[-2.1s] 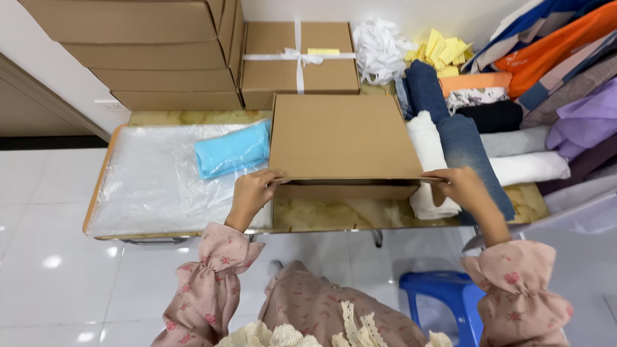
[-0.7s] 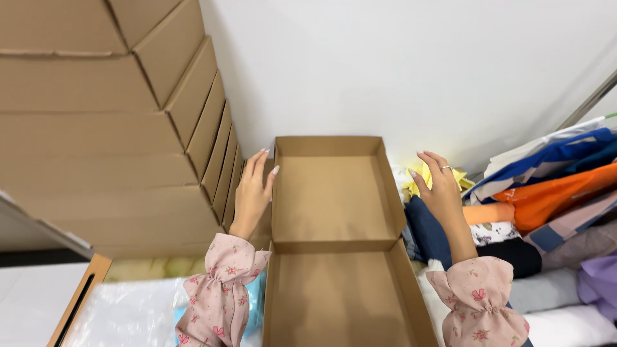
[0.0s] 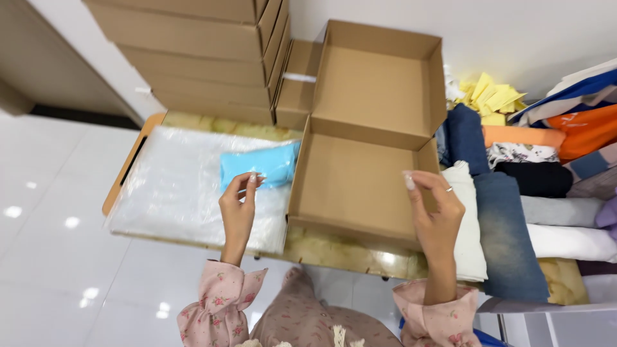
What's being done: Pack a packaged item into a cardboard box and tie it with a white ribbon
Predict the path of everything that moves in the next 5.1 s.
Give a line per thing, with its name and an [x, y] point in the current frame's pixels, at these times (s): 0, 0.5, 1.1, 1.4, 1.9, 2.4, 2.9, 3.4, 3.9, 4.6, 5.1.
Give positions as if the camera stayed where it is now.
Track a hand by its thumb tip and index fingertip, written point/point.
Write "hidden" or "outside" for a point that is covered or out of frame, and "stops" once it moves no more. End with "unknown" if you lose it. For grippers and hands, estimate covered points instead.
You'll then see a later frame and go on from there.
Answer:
light blue cloth in a clear plastic bag: [260, 167] [260, 167] [260, 167] [253, 167] [256, 168] [249, 159] [264, 163] [337, 152] [393, 161] [365, 177] [363, 164]
left hand: [254, 177]/[259, 175] [205, 182]/[202, 185] [220, 169]/[219, 173] [199, 162]/[199, 171] [201, 165]/[199, 172] [202, 163]/[201, 172] [221, 155]/[222, 161] [269, 116]/[273, 125] [330, 136]/[330, 144] [317, 162]/[317, 165] [324, 127]/[316, 116]
right hand: [410, 179]/[408, 183] [331, 195]/[341, 218] [278, 183]/[281, 186] [277, 175]/[287, 167] [289, 160]/[300, 166] [270, 139]/[272, 149] [322, 158]/[320, 158] [413, 163]/[407, 172] [464, 163]/[457, 167] [410, 190]/[416, 187] [387, 168]/[391, 156]

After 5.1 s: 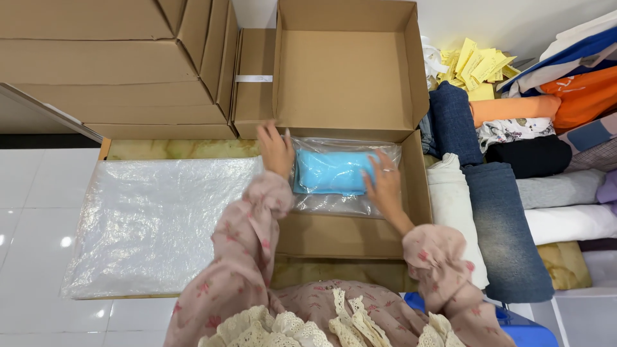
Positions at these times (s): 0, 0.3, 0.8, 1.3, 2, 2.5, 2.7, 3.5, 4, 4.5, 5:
plain brown cardboard box with hinged lid: [347, 154] [345, 151] [343, 163] [350, 163] [357, 211] [353, 207] [351, 204] [346, 218] [348, 216] [347, 215] [350, 209]
left hand: [287, 132]/[275, 121] [283, 97]/[269, 103] [271, 128]/[267, 129] [281, 147]/[274, 144] [245, 176]/[249, 144] [272, 198]/[270, 182] [278, 222]/[265, 204] [274, 246]/[267, 241] [277, 258]/[265, 249] [284, 264]/[262, 253] [289, 260]/[267, 251]
right hand: [365, 171]/[368, 157] [341, 177]/[340, 155] [408, 168]/[411, 153] [425, 142]/[434, 127] [505, 212]/[501, 176] [444, 285]/[431, 274] [434, 287]/[425, 269] [428, 301]/[414, 276] [421, 308]/[419, 273] [408, 286]/[413, 244] [378, 295]/[383, 236]

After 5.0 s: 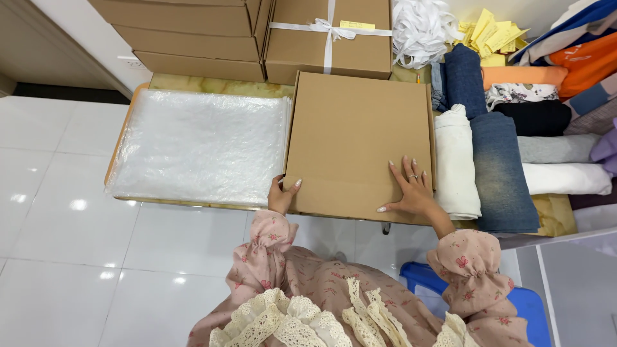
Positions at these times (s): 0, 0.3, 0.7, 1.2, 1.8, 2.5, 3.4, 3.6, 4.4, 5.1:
stack of clear plastic bags: [202, 147] [202, 147] [202, 147] [202, 147] [202, 147] [211, 146] [222, 148] [225, 150] [216, 148] [194, 141]
left hand: [303, 179]/[283, 175] [298, 177]/[283, 175] [305, 182]/[282, 162] [283, 175]/[279, 165] [214, 170]/[213, 164] [155, 154]/[139, 150] [160, 143]/[147, 144] [164, 142]/[158, 139] [146, 140]/[138, 140] [212, 139]/[202, 127]
right hand: [379, 212]/[388, 164] [374, 215]/[384, 164] [370, 194]/[376, 167] [377, 173]/[380, 164] [288, 167]/[290, 156] [264, 157]/[291, 142] [286, 158]/[287, 146] [284, 159]/[286, 149] [274, 158]/[275, 145] [304, 145]/[305, 133]

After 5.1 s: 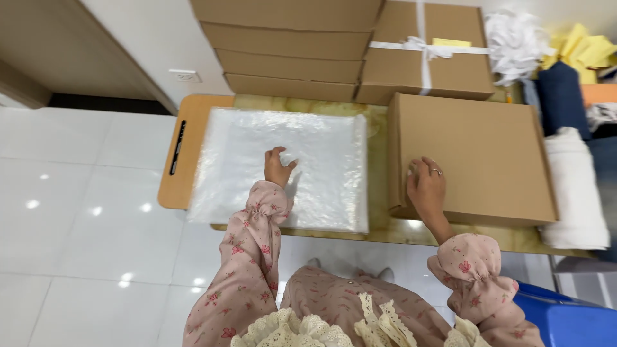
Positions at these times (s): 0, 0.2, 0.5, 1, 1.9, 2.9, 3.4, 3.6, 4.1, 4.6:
plain brown cardboard box with hinged lid: [469, 159] [469, 159] [457, 161] [451, 162] [444, 169] [436, 160] stops
long white ribbon: hidden hidden hidden hidden hidden hidden hidden hidden [587, 35] [547, 40]
left hand: [297, 163]/[285, 150] [334, 164]/[322, 154] [376, 162]/[362, 158] [375, 165]/[369, 164] [399, 168]/[387, 155] [497, 67]/[494, 64] [487, 64]/[484, 64] [502, 61]/[482, 43] [519, 45]/[521, 25] outside/[523, 3]
right hand: [411, 172]/[415, 160] [450, 180]/[460, 165] [497, 179]/[509, 166] [510, 181]/[521, 167] [517, 171]/[524, 156] [508, 56]/[506, 46] [524, 31]/[525, 23] [567, 11]/[558, 3] [608, 29]/[598, 28] [580, 76]/[571, 80]

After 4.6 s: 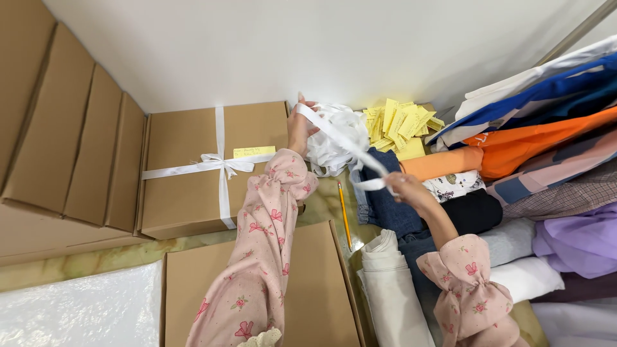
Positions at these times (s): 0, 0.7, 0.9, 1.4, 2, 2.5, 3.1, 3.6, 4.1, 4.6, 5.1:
long white ribbon: [345, 143] [366, 219] [354, 245] outside outside outside outside outside outside outside outside
left hand: [301, 96]/[314, 104] [325, 195]/[346, 201] [367, 258]/[377, 288] [317, 320]/outside outside outside outside outside outside outside outside
right hand: [384, 179]/[382, 180] [404, 193]/[410, 214] [390, 222]/[396, 245] outside outside outside outside outside outside outside outside

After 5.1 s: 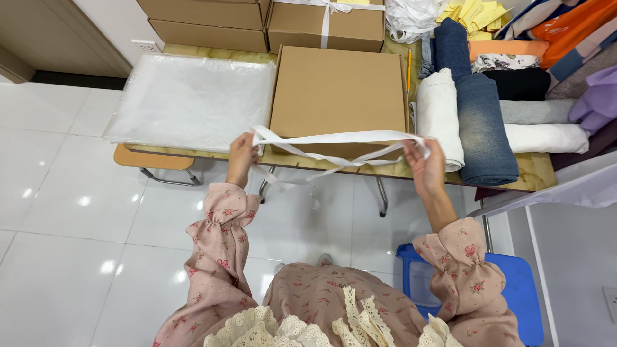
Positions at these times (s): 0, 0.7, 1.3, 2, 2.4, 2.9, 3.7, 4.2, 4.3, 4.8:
long white ribbon: [339, 147] [334, 173] [362, 176] [366, 184] [357, 169] [355, 168] [350, 169] [353, 146] [352, 144] [354, 167]
left hand: [253, 132]/[261, 141] [264, 162]/[268, 150] [356, 167]/[359, 172] [369, 179]/[367, 191] [318, 163]/[319, 169] [280, 160]/[279, 170] [259, 147]/[258, 160] [249, 126]/[241, 140] [249, 122]/[241, 140] [272, 129]/[276, 128]
right hand: [425, 138]/[421, 142] [395, 135]/[386, 136] [372, 172]/[373, 182] [367, 180]/[357, 180] [398, 166]/[402, 170] [431, 167]/[435, 169] [440, 168]/[440, 178] [461, 150]/[463, 159] [457, 148]/[463, 161] [419, 152]/[422, 159]

